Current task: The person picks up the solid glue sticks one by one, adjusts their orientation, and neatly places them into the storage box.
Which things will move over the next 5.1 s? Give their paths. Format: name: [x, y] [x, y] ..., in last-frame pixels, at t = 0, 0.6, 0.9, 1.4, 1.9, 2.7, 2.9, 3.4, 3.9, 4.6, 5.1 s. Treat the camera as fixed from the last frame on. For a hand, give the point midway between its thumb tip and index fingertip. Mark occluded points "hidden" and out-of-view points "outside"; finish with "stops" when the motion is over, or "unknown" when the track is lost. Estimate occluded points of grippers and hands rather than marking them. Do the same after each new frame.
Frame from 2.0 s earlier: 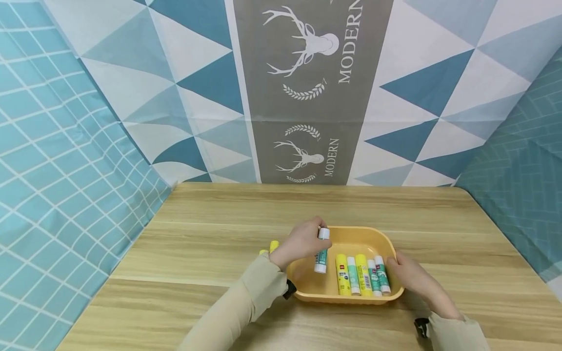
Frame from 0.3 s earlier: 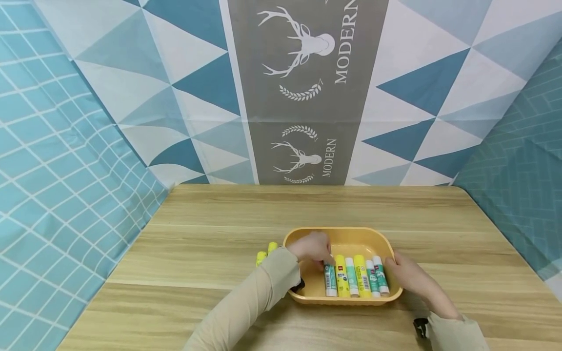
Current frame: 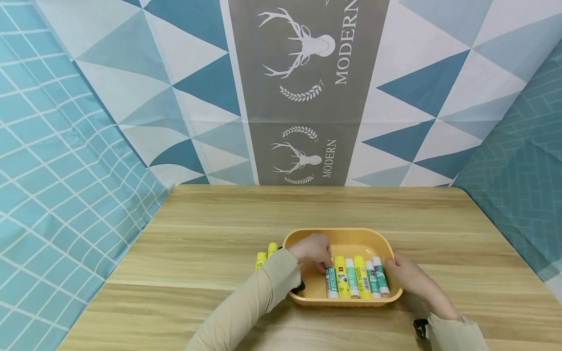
yellow glue stick: [259, 273] [259, 273] [259, 273] [259, 273] [259, 273] [259, 273] [259, 273] [259, 275] [256, 276] [253, 267] [264, 252]
left hand: [327, 268] [327, 253] [322, 236] [298, 229] [275, 234] [259, 254] [260, 259] [261, 262] [258, 263] [254, 252] [266, 235]

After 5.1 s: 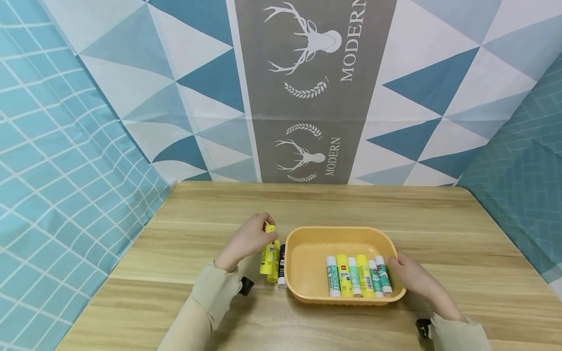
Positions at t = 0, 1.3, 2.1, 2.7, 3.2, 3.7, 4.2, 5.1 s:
yellow glue stick: [268, 250] [322, 250] [325, 263] [323, 275] stops
left hand: [269, 233] [322, 234] [326, 247] [320, 262] [322, 262] [326, 245] [298, 233] [272, 244]

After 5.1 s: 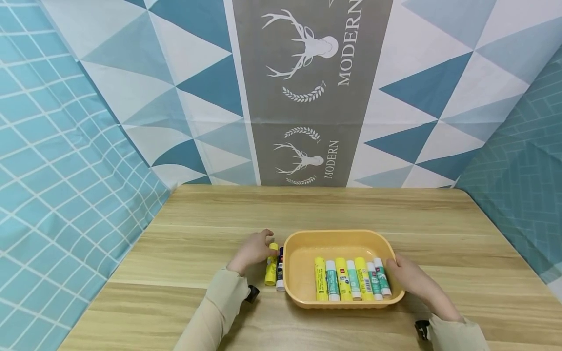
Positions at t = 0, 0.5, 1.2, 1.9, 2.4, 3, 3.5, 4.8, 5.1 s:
yellow glue stick: [271, 264] [271, 264] [269, 265] [267, 258] [274, 247] [302, 242] [317, 247] [318, 260] [316, 269]
left hand: [271, 246] [271, 254] [268, 253] [266, 245] [272, 231] [301, 226] [318, 231] [321, 245] [317, 256]

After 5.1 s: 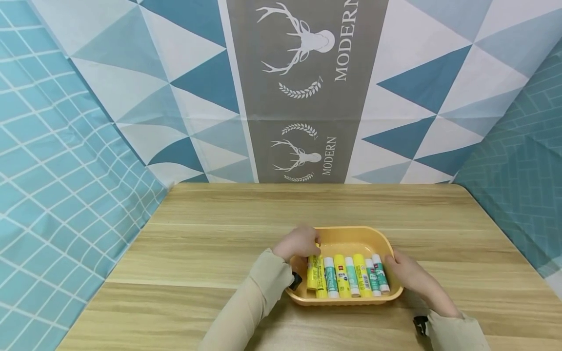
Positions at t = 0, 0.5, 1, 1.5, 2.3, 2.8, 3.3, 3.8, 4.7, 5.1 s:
dark blue glue stick: [278, 267] [278, 267] [278, 267] [278, 267] [278, 267] [278, 267] [277, 267] [276, 268] [271, 251] [272, 234]
left hand: [315, 254] [309, 257] [308, 256] [310, 253] [290, 223] [281, 241] [279, 244] [283, 251] [269, 234] [271, 217]

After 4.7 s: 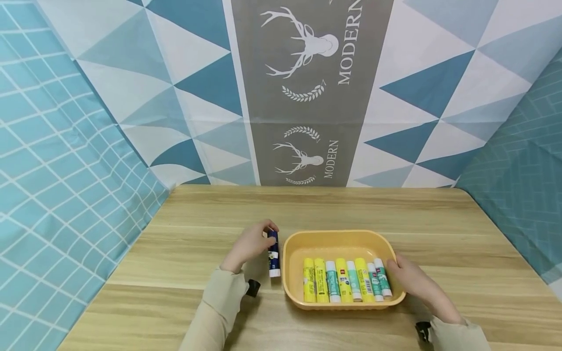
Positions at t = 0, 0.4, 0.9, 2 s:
dark blue glue stick: [273, 253] [275, 237] [302, 249] [300, 278]
left hand: [271, 237] [274, 219] [303, 232] [297, 262]

